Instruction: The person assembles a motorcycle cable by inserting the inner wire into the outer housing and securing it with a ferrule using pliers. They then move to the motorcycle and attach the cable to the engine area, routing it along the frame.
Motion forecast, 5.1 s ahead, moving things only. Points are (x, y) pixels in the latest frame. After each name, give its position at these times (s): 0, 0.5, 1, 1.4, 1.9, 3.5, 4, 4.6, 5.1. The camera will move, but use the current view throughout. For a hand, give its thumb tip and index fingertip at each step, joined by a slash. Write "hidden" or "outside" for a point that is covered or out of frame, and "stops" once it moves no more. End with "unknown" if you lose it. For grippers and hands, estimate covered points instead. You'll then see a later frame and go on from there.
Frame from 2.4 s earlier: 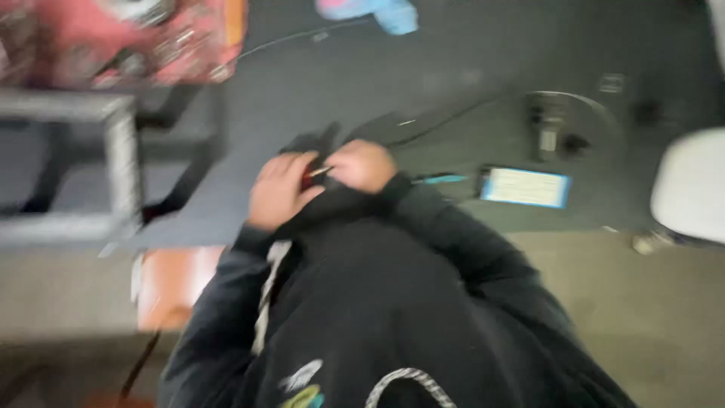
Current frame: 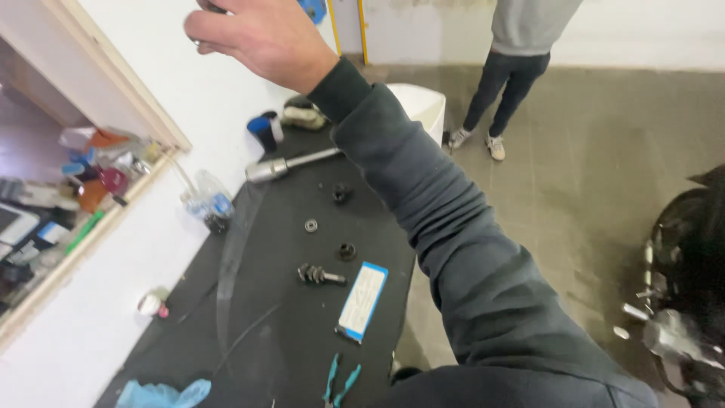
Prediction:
black outer cable housing: hidden outside (264, 138) (285, 237) (280, 234) hidden (356, 287) (369, 255) (377, 257)
right hand: (205, 46)/(202, 33) (250, 51)/(252, 43) (236, 285)/(243, 270) (254, 387)/(259, 373) (272, 382)/(273, 367) (324, 202)/(317, 218) (358, 306)/(318, 300) (361, 258)/(354, 261) (382, 251)/(379, 255)

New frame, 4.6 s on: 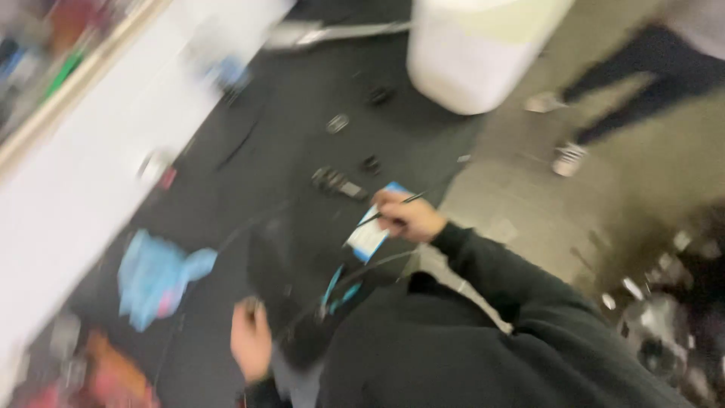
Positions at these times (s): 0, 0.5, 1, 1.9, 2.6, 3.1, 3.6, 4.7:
black outer cable housing: (397, 206) (404, 207) (496, 180) (646, 249) (595, 185) (559, 176) (634, 143) (664, 215)
steel inner wire with red and white end fittings: (351, 275) (351, 275) (325, 296) hidden (278, 315) (283, 291) (292, 293) (332, 220)
small curved metal cable guide tube: hidden (422, 220) (525, 200) hidden hidden (584, 203) (672, 185) (683, 252)
left hand: (260, 307)/(256, 301) (249, 279)/(239, 270) (398, 259)/(399, 244) (476, 205)/(472, 193) (382, 163)/(395, 129) (389, 182)/(432, 160) (396, 189)/(402, 174) (439, 186)/(437, 172)
right hand: (386, 208)/(377, 208) (412, 203)/(407, 205) (525, 175)/(520, 181) (685, 266)/(674, 265) (665, 185)/(643, 191) (605, 175)/(592, 180) (713, 148)/(685, 157) (723, 233)/(698, 236)

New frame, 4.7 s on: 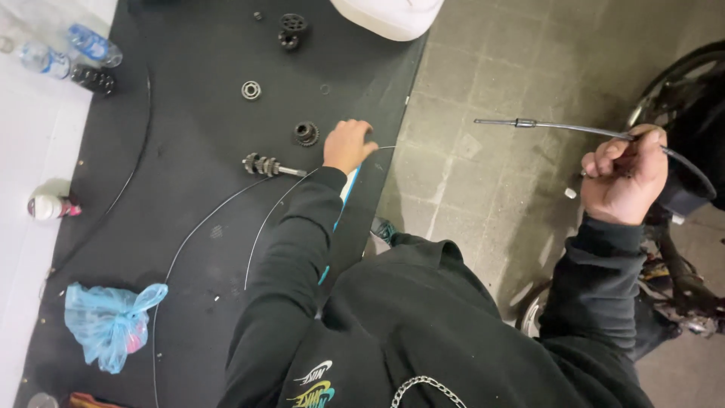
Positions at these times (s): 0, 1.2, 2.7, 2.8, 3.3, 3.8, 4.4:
black outer cable housing: (600, 131) (524, 132) (529, 139) (527, 138) (517, 157) (488, 151) (381, 157)
steel inner wire with red and white end fittings: (278, 204) (264, 244) (272, 246) (269, 244) (278, 252) (325, 207) (225, 320)
small curved metal cable guide tube: (621, 168) (560, 160) (559, 165) (560, 164) (543, 180) (516, 170) (418, 159)
left hand: (374, 145)/(367, 131) (361, 187)/(352, 184) (372, 198)/(365, 194) (370, 198)/(363, 196) (393, 201)/(383, 178) (330, 230)/(312, 197) (297, 261)/(278, 247)
right hand: (658, 141)/(634, 149) (584, 122)/(561, 129) (578, 127)/(559, 134) (581, 127)/(562, 134) (559, 150)/(544, 155) (525, 139)/(515, 142) (410, 136)/(411, 144)

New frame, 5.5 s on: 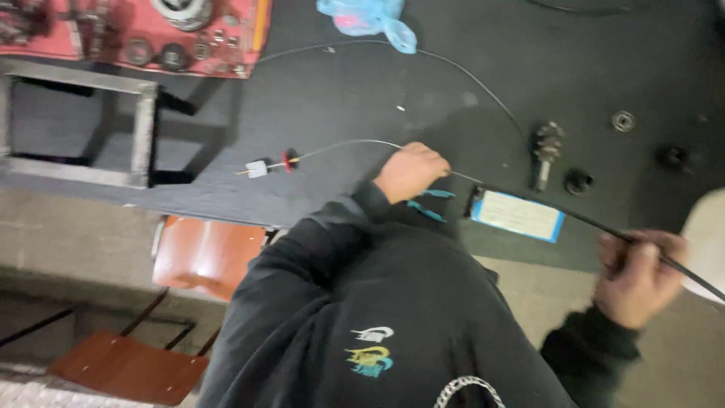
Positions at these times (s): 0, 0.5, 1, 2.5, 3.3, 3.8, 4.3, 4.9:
black outer cable housing: (600, 227) (611, 207) (549, 178) (453, 150) (481, 155) (448, 174) (418, 184) (422, 182)
steel inner wire with red and white end fittings: (379, 142) (366, 152) (333, 161) (364, 156) (384, 168) (406, 179) (425, 191) (440, 190)
small curved metal cable guide tube: (616, 263) (580, 232) (544, 206) hidden hidden hidden hidden hidden
left hand: (444, 178)/(443, 173) (418, 165)/(415, 163) (403, 162)/(399, 160) (349, 162)/(349, 139) (432, 171)/(444, 150) (417, 183)/(422, 175) (400, 188)/(394, 181) (393, 187)/(385, 181)
right hand: (643, 248)/(637, 252) (602, 202)/(595, 202) (559, 178)/(553, 179) (458, 153)/(456, 154) (455, 162)/(449, 141) (652, 134)/(640, 160) (663, 178)/(652, 180) (685, 187)/(677, 196)

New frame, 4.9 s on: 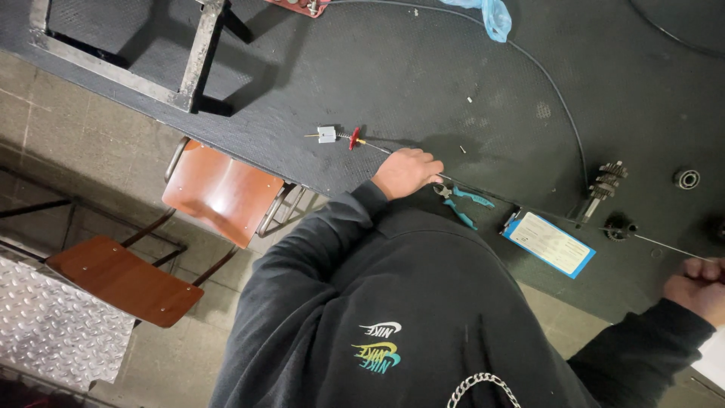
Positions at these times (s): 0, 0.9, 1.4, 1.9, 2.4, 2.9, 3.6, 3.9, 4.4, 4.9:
black outer cable housing: (481, 193) (470, 200) (463, 182) (500, 196) stops
steel inner wire with red and white end fittings: (476, 190) (481, 206) (501, 201) (592, 252) (633, 264) (664, 264) (695, 296) (682, 285) (678, 292) (667, 296)
small curved metal cable guide tube: hidden hidden hidden (645, 296) (626, 299) (612, 302) (694, 361) (699, 374) (706, 389) (694, 366)
left hand: (441, 182)/(434, 172) (432, 185)/(424, 176) (415, 169)/(417, 160) (566, 220)/(598, 204) (723, 282)/(719, 288) outside (702, 289)/(693, 290) (687, 284)/(681, 277) (680, 288)/(677, 283) (673, 290)/(666, 287)
right hand: outside outside/(706, 284) (685, 265)/(689, 259) (669, 273)/(670, 270) (656, 278)/(649, 267) (634, 313)/(636, 297) (717, 382)/outside (687, 373)/(702, 369) (689, 380)/(713, 386) (679, 356)/(704, 357)

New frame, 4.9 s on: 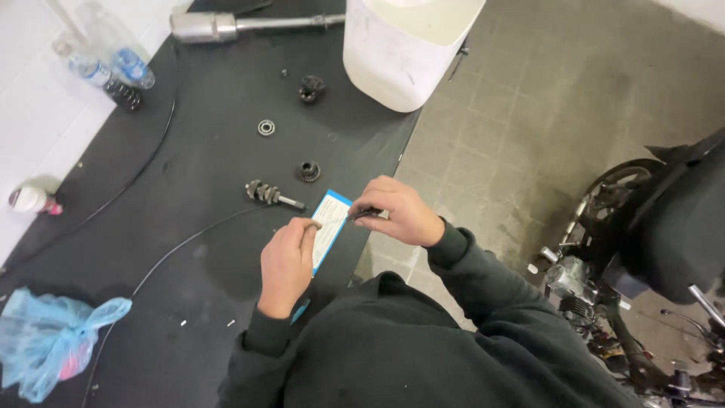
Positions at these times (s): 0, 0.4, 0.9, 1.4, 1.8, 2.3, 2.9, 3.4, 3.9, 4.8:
steel inner wire with red and white end fittings: (319, 226) (324, 230) (322, 234) (319, 233) (322, 242) (325, 241) (313, 231) (319, 236) stops
small curved metal cable guide tube: (365, 213) (361, 217) (353, 224) (352, 218) (355, 230) (349, 217) (345, 209) (343, 203) stops
left hand: (311, 226)/(314, 225) (321, 233)/(318, 232) (322, 239)/(317, 239) (319, 237)/(313, 237) (321, 245)/(317, 245) (329, 247)/(324, 244) (313, 233)/(318, 234) (323, 239)/(322, 237) (320, 238)/(318, 239) (323, 241)/(322, 243)
right hand: (360, 221)/(355, 211) (353, 229)/(348, 217) (349, 232)/(340, 224) (350, 224)/(353, 215) (360, 239)/(350, 231) (348, 222)/(346, 223) (341, 216)/(327, 208) (337, 215)/(339, 216) (343, 207)/(328, 200) (343, 206)/(334, 210)

